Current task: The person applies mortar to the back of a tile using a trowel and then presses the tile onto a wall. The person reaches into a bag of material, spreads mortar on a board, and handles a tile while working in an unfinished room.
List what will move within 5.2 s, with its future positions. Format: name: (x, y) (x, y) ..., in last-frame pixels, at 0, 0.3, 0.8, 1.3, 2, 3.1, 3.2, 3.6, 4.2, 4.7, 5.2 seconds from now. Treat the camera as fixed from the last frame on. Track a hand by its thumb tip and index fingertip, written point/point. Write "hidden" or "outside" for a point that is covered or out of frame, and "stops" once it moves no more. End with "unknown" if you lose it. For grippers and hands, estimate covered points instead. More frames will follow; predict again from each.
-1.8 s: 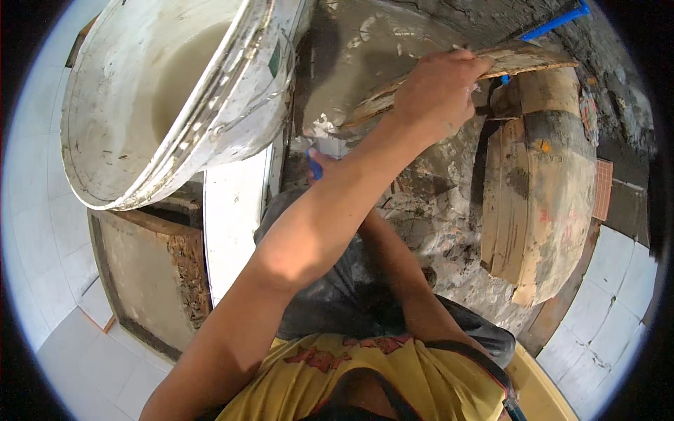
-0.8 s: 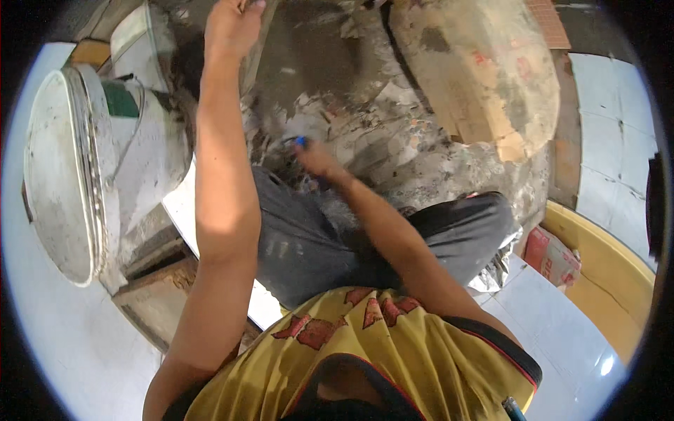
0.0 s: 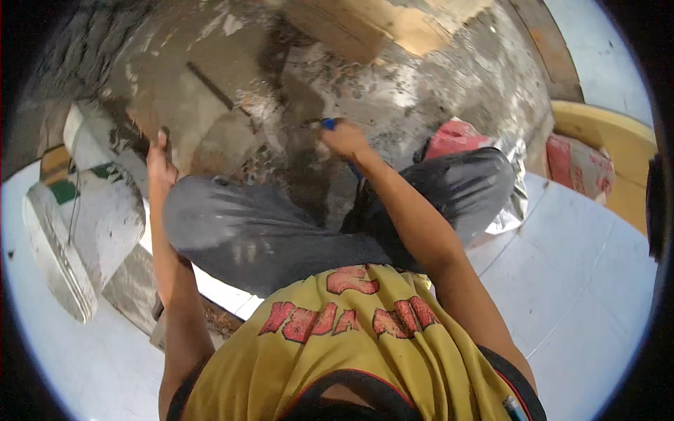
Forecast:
mortar-stained wooden board: (195, 116) (200, 139) (230, 138) (228, 136) (223, 139) (385, 4) (471, 64) (513, 168) (518, 85) (140, 106) (267, 134)
blue-handled trowel: (323, 123) (409, 95) (331, 69) (274, 126) (269, 139) (576, 224) (570, 235) (533, 234) (521, 201) (456, 50) (428, 56)
left hand: (162, 129)/(167, 126) (186, 152)/(182, 154) (211, 140)/(206, 136) (211, 139)/(206, 135) (208, 147)/(200, 141) outside outside (539, 154)/(531, 150) (570, 27)/(545, 7) (99, 146)/(104, 128) (236, 116)/(241, 111)
right hand: (322, 135)/(335, 131) (398, 103)/(411, 108) (326, 82)/(339, 72) (275, 142)/(286, 130) (268, 156)/(282, 147) (577, 223)/(567, 213) (569, 234)/(559, 232) (529, 237)/(521, 239) (516, 204)/(510, 206) (442, 53)/(444, 54) (436, 65)/(435, 62)

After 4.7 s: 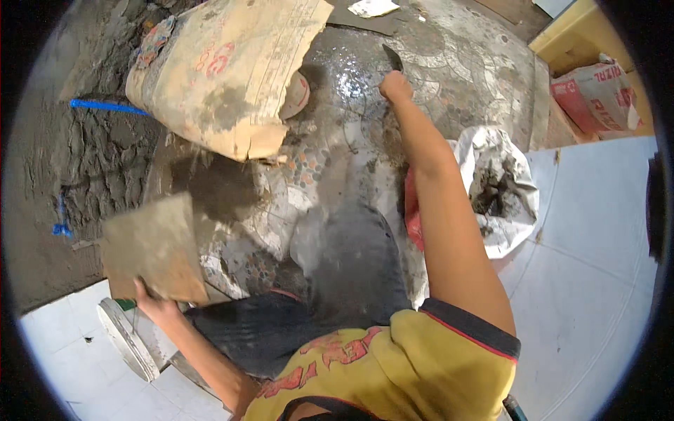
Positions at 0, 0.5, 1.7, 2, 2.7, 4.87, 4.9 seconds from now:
mortar-stained wooden board: (155, 250) (261, 237) (280, 226) (284, 219) (277, 230) (291, 198) (293, 197)
blue-handled trowel: (396, 68) (370, 95) (367, 91) (377, 46) (347, 49) (376, 106) (374, 107)
left hand: (137, 279)/(138, 267) (230, 233)/(235, 227) (247, 228)/(250, 220) (248, 225)/(251, 217) (242, 233)/(244, 227) (268, 197)/(268, 196) (270, 196)/(269, 196)
right hand: (384, 81)/(390, 80) (382, 100)/(381, 96) (382, 96)/(375, 91) (389, 55)/(390, 53) (356, 56)/(356, 48) (381, 125)/(383, 119) (381, 123)/(384, 119)

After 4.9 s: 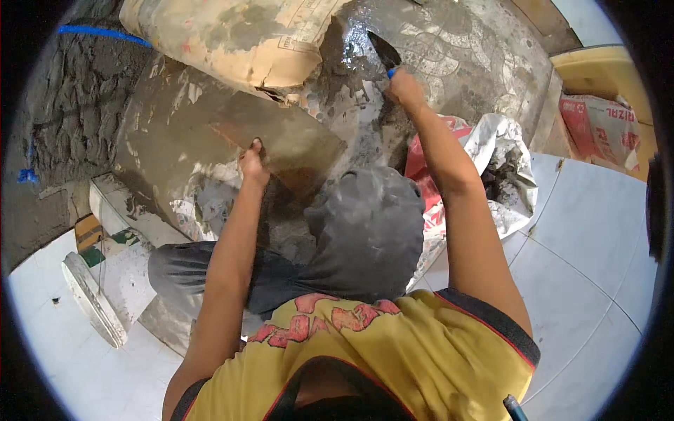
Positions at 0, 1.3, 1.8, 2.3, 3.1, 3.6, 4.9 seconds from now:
mortar-stained wooden board: (284, 144) (283, 143) (280, 139) (280, 141) (281, 138) (286, 140) (298, 41)
blue-handled trowel: (390, 67) (357, 76) (322, 102) (320, 119) (322, 134) (353, 134) (524, 189)
left hand: (261, 139)/(259, 140) (259, 143)/(261, 143) (262, 145)/(270, 144) (265, 144)/(264, 142) (268, 146)/(264, 145) (269, 147)/(266, 146) (135, 17)/outside
right hand: (394, 84)/(397, 81) (364, 89)/(370, 84) (335, 108)/(337, 107) (330, 133)/(333, 125) (327, 154)/(331, 139) (352, 148)/(365, 144) (516, 191)/(508, 191)

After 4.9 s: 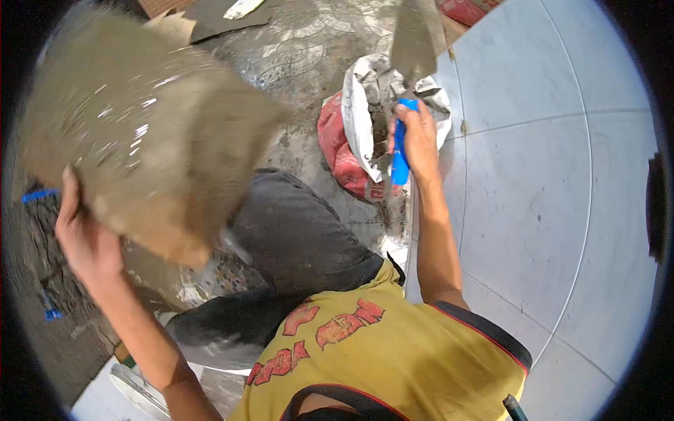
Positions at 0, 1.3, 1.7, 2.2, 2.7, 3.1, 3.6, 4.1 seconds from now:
mortar-stained wooden board: (153, 137) (378, 87) (366, 97) (303, 94) (101, 118) (46, 302) (191, 251) (262, 192)
blue-handled trowel: (409, 100) (396, 108) (401, 133) (426, 180) (372, 174) (371, 66) (402, 104) (365, 114)
open red and white sack of debris: (377, 124) (377, 124) (377, 124) (377, 124) (377, 124) (339, 58) (344, 35) (344, 35)
left hand: (68, 180)/(80, 155) (374, 77)/(383, 80) (363, 64)/(370, 64) (222, 23)/(234, 14) (54, 198)/(41, 202) (66, 313)/(69, 337) (184, 274)/(188, 268) (248, 213)/(253, 212)
right hand: (401, 107)/(397, 113) (391, 103)/(387, 119) (401, 127)/(401, 146) (410, 190)/(420, 191) (365, 181)/(375, 171) (353, 47)/(365, 43) (392, 107)/(400, 111) (360, 119)/(373, 116)

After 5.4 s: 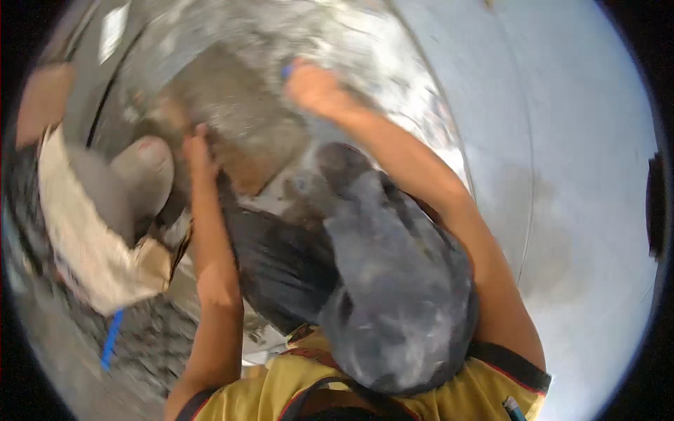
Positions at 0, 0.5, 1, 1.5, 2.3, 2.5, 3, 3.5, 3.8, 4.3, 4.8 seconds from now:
mortar-stained wooden board: (234, 118) (223, 112) (235, 114) (240, 114) (244, 121) stops
blue-handled trowel: (285, 71) (441, 243) (406, 164) (358, 113) (284, 136) (281, 66) (326, 63) (343, 60) (355, 48) (369, 120) (288, 105)
left hand: (203, 126)/(203, 125) (192, 117)/(198, 113) (201, 119)/(201, 114) (211, 121)/(209, 114) (220, 129)/(218, 125) (223, 133)/(217, 131) (221, 131)/(221, 127) stops
right hand: (297, 82)/(306, 76) (430, 244)/(433, 248) (388, 173)/(402, 177) (361, 132)/(372, 132) (286, 143)/(303, 124) (283, 82)/(299, 66) (326, 80)/(343, 67) (343, 68)/(361, 59) (349, 64)/(362, 54) (361, 129)/(369, 135) (284, 121)/(300, 108)

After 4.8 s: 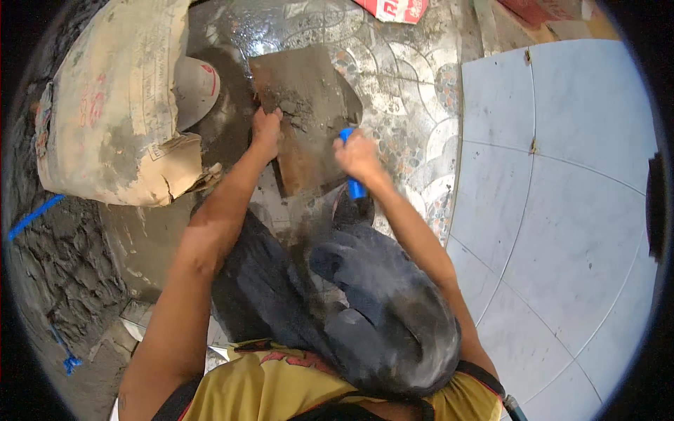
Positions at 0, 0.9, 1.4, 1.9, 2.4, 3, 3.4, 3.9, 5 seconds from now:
mortar-stained wooden board: (301, 118) outside outside outside outside (263, 85) (283, 116) (299, 107) (297, 109)
blue-handled trowel: (349, 132) (478, 35) outside outside outside (393, 203) (413, 100) (355, 96) (376, 44)
left hand: (278, 109)/(277, 102) outside unknown
right hand: (338, 141)/(354, 141) (471, 45)/(466, 44) outside outside outside (395, 208)/(400, 193) (409, 103)/(414, 108) (354, 98)/(368, 100) (366, 53)/(380, 57)

